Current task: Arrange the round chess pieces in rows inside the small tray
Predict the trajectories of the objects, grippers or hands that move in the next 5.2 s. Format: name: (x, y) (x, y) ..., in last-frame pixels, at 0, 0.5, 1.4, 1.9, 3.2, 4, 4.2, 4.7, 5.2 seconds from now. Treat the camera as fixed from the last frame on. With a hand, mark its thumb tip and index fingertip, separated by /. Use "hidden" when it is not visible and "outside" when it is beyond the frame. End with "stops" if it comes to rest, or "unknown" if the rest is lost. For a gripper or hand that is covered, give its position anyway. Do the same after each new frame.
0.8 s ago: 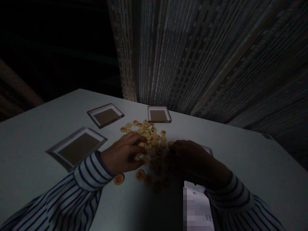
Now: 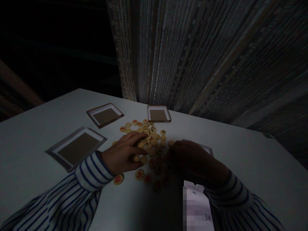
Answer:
round wooden chess piece with red character: (141, 145) (141, 145) (141, 145) (141, 146) (142, 143) (140, 135) (142, 136) (142, 139) (137, 141)
left hand: (141, 162)/(147, 156) (142, 164)/(149, 157) (143, 166)/(149, 158) (144, 163)/(150, 157) (144, 147)/(147, 140) (144, 139)/(143, 131) (144, 138)/(144, 132) (143, 138)/(145, 133) (136, 140)/(140, 135)
right hand: (174, 155)/(173, 156) (174, 151)/(171, 149) (173, 151)/(170, 148) (172, 152)/(169, 148) (172, 153)/(169, 149) (172, 153)/(169, 149) (172, 153)/(169, 149) (171, 152)/(167, 149) (167, 152)/(162, 146)

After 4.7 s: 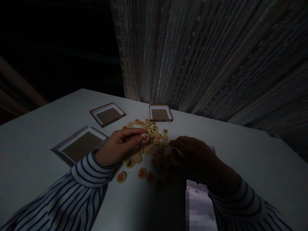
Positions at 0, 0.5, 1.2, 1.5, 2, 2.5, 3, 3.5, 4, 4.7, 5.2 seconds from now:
round wooden chess piece with red character: (145, 138) (140, 140) (141, 146) (140, 148) hidden hidden hidden hidden hidden hidden hidden
left hand: (146, 137)/(147, 132) (139, 139)/(142, 134) (141, 142)/(142, 139) (142, 146)/(140, 143) (139, 144)/(138, 143) (136, 156)/(139, 153) (140, 154)/(143, 150) (139, 151)/(142, 151) (137, 156)/(141, 154) (139, 163)/(143, 157) (139, 165)/(142, 158)
right hand: (174, 151)/(170, 148) (170, 151)/(165, 146) (146, 153)/(142, 143) (146, 155)/(140, 143) (148, 154)/(147, 151) (148, 163)/(151, 158) (148, 160)/(150, 158) (147, 160)/(150, 159) (150, 161)/(151, 160) (151, 163)/(153, 156) (152, 162)/(154, 154)

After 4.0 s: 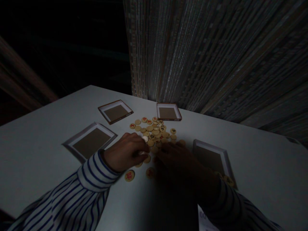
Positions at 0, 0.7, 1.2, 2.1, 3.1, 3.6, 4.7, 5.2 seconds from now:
round wooden chess piece with black character: (147, 159) (147, 159) (146, 158) (148, 151) (147, 150) (149, 146) (156, 149) (153, 148)
left hand: (145, 155)/(149, 153) (147, 162)/(151, 157) (147, 164)/(150, 157) (148, 155)/(154, 149) (148, 155)/(151, 148) (151, 154)/(150, 143) (156, 152)/(156, 145) (159, 156)/(158, 147)
right hand: (158, 161)/(159, 160) (161, 163)/(162, 156) (162, 162)/(163, 154) (162, 162)/(164, 154) (163, 161)/(165, 154) (164, 160)/(165, 153) (162, 155)/(159, 149) (162, 157)/(156, 148)

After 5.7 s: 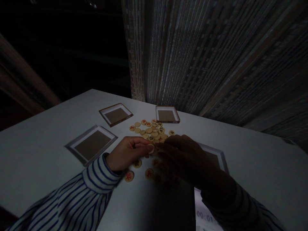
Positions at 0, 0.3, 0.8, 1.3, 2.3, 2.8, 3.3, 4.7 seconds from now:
round wooden chess piece with black character: (151, 149) (152, 147) (155, 149) (157, 151) (185, 141) (202, 148) (206, 154) hidden
left hand: (155, 149)/(154, 148) (155, 145)/(155, 145) (154, 147)/(158, 143) (157, 150)/(156, 146) (158, 151)/(156, 150) (160, 151)/(155, 153) (166, 155)/(162, 153) (189, 153)/(189, 149)
right hand: (162, 154)/(158, 150) (162, 154)/(160, 152) (162, 155)/(159, 149) (161, 157)/(158, 148) (189, 149)/(184, 141) (210, 157)/(201, 149) (216, 163)/(208, 158) (215, 163)/(210, 161)

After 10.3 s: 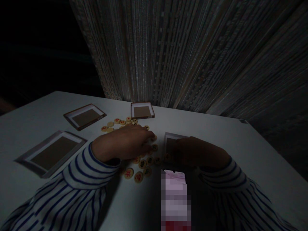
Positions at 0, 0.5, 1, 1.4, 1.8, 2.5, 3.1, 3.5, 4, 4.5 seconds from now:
right hand: (174, 154)/(170, 155) (181, 149)/(178, 149) (176, 131)/(179, 134) (179, 126)/(173, 123) (178, 131)/(168, 125) (169, 137)/(163, 131) (153, 136)/(153, 135) (154, 138)/(156, 139) (154, 136)/(155, 139) (152, 137)/(151, 134)

